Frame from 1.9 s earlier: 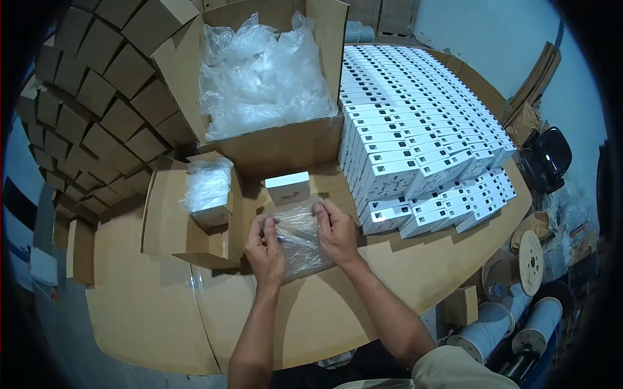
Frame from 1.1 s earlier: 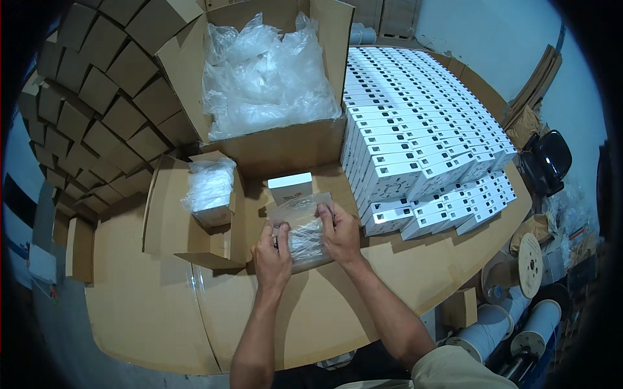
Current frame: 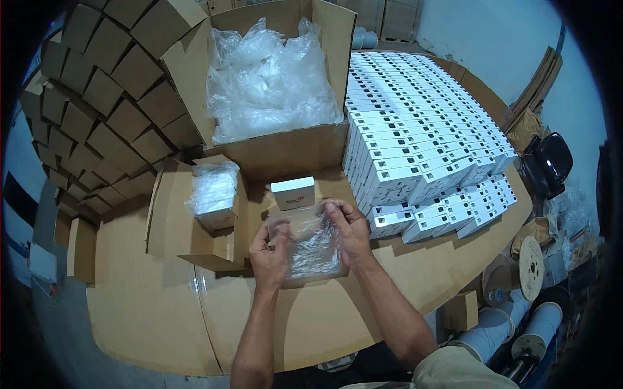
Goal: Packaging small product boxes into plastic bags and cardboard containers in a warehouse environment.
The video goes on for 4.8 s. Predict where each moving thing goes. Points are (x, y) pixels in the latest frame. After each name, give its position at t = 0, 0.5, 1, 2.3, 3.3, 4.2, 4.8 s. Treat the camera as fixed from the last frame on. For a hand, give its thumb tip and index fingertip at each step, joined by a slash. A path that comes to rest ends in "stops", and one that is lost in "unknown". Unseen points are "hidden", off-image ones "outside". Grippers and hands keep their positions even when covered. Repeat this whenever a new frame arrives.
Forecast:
clear plastic bag: (306, 243) (300, 246) (303, 246) (299, 246) (296, 243) (296, 248) (295, 235)
small white product box: (293, 193) (293, 193) (293, 193) (293, 193) (300, 178) (301, 208) (292, 213)
left hand: (287, 225)/(288, 223) (297, 233)/(283, 224) (299, 234)/(287, 225) (309, 254)/(291, 238) (306, 253)/(286, 236) (305, 254)/(288, 235) (287, 224)/(283, 225)
right hand: (328, 206)/(321, 204) (316, 215)/(317, 196) (314, 217)/(315, 211) (306, 197)/(298, 200) (319, 190)/(330, 178) (322, 202)/(330, 190) (314, 196)/(317, 191)

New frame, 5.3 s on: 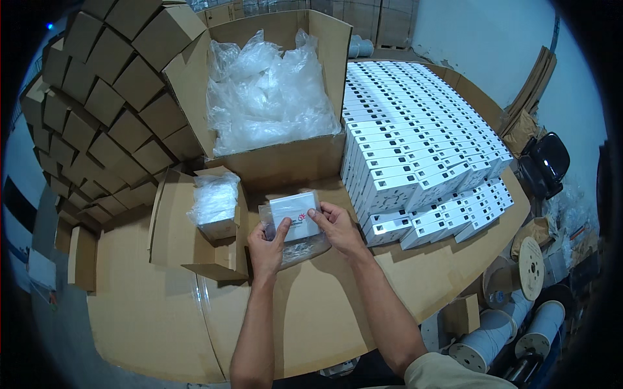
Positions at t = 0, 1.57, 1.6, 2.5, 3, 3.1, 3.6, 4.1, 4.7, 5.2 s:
clear plastic bag: (295, 231) (298, 226) (298, 227) (297, 224) (302, 224) (304, 224) (299, 225) (296, 227) (216, 199) (212, 216)
small white product box: (294, 216) (300, 228) (299, 228) (298, 228) (303, 225) (305, 224) (298, 226) (297, 227) (223, 200) (217, 223)
left hand: (288, 220)/(285, 222) (290, 225)/(289, 220) (289, 224)/(288, 220) (279, 214)/(271, 224) (291, 223)/(289, 210) (297, 226)/(300, 215) (298, 226)/(290, 212) (300, 232)/(287, 218) (314, 305)/(287, 277) (314, 303)/(288, 275)
right hand: (310, 211)/(304, 210) (311, 225)/(306, 217) (312, 224)/(307, 217) (315, 223)/(303, 219) (311, 221)/(306, 211) (312, 222)/(307, 212) (312, 223)/(308, 209) (316, 224)/(309, 212) (251, 202)/(247, 189) (237, 219)/(234, 209)

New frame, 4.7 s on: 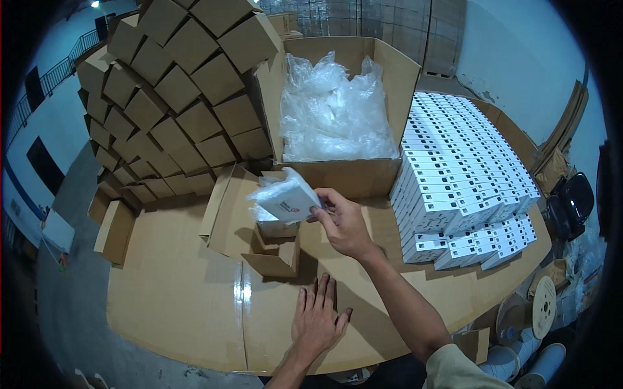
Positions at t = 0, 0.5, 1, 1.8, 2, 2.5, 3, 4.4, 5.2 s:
clear plastic bag: (285, 199) (274, 215) (267, 224) (278, 226) stops
small white product box: (290, 202) (276, 222) (269, 231) (277, 235) stops
small white product box: hidden hidden hidden (457, 257) (457, 257) (457, 261) (448, 278) (350, 220) (356, 220)
left hand: (349, 311)/(329, 282) (349, 309)/(330, 280) (348, 310)/(329, 284) (350, 266)/(338, 235) (351, 254)/(337, 227) (346, 253)/(335, 227) (343, 255)/(339, 232) (335, 232)/(328, 216) (339, 221)/(337, 198)
right hand: (314, 208)/(311, 196) (295, 222)/(293, 212) (286, 226)/(276, 216) (354, 277)/(358, 254) (403, 284)/(410, 262) (455, 277)/(460, 261) (450, 290)/(451, 274) (361, 231)/(370, 215) (372, 240)/(378, 218)

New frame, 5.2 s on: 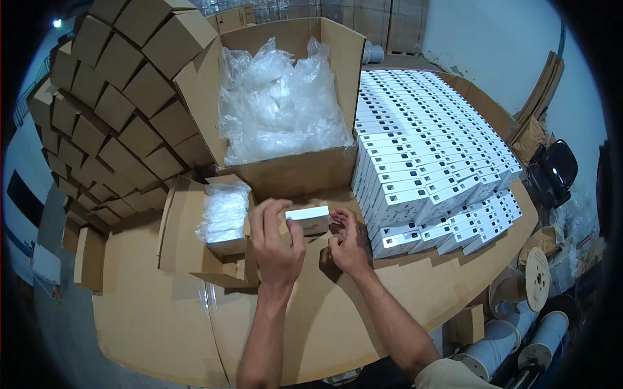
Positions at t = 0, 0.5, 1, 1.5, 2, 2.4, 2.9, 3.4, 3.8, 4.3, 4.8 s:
clear plastic bag: hidden hidden (260, 105) (255, 85) (317, 273) (316, 279) (309, 265) (307, 258) (301, 264) (310, 261) (309, 262)
left hand: (287, 225)/(281, 201) (274, 139)/(266, 131) (263, 96)/(248, 96) (256, 62)/(245, 76) (318, 250)/(308, 250) (312, 255)/(305, 257) (287, 243)/(286, 247) (274, 241)/(276, 246) (264, 243)/(267, 246) (290, 246)/(283, 249) (279, 248)/(286, 259)
right hand: (334, 236)/(338, 211) (327, 237)/(329, 214) (328, 237)/(329, 215) (332, 238)/(334, 216) (341, 247)/(333, 244) (329, 274)/(327, 267) (337, 242)/(337, 241) (338, 238)/(337, 240) (317, 275)/(325, 266) (331, 237)/(326, 246) (332, 234)/(334, 243)

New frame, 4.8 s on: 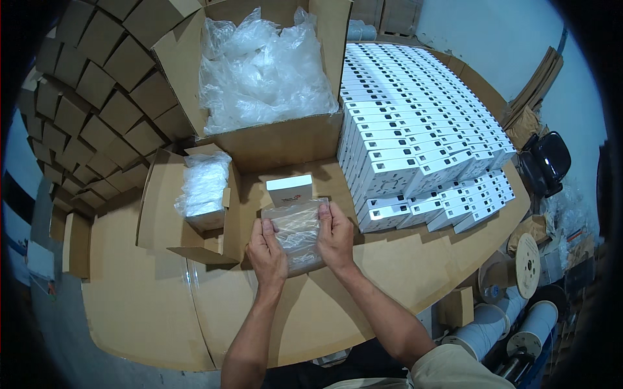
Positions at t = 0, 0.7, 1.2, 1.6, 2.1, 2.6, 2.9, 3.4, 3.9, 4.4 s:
left hand: (264, 220)/(272, 232) (286, 223)/(283, 219) (272, 215)/(276, 213) (296, 229)/(290, 224) (284, 218)/(282, 220) (288, 232)/(286, 225) (292, 233)/(290, 227) (290, 230)/(289, 229) (305, 250)/(293, 229) (295, 240)/(287, 229)
right hand: (319, 206)/(322, 215) (313, 211)/(306, 212) (312, 213)/(313, 218) (306, 210)/(310, 213) (314, 210)/(310, 215) (311, 218)/(312, 203) (306, 225)/(306, 217) (302, 234)/(301, 227) (296, 224)/(294, 220) (334, 182)/(322, 166)

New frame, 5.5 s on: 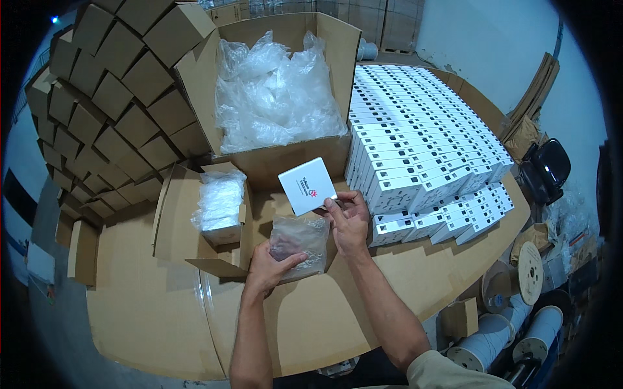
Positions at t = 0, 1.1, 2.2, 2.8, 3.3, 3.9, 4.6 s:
small white product box: (308, 186) (304, 226) (303, 237) (302, 228) stops
clear plastic bag: (299, 246) (300, 246) (302, 237) (300, 222) stops
left hand: (306, 256)/(298, 246) (300, 243)/(296, 238) (278, 219)/(289, 219) (275, 215)/(280, 203) (291, 225)/(292, 220) (285, 220)/(278, 229) (284, 215)/(275, 217)
right hand: (327, 200)/(335, 194) (321, 209)/(327, 205) (318, 209)/(306, 210) (317, 215)/(310, 200) (314, 222)/(310, 215) (315, 216)/(317, 212) (321, 234)/(306, 224)

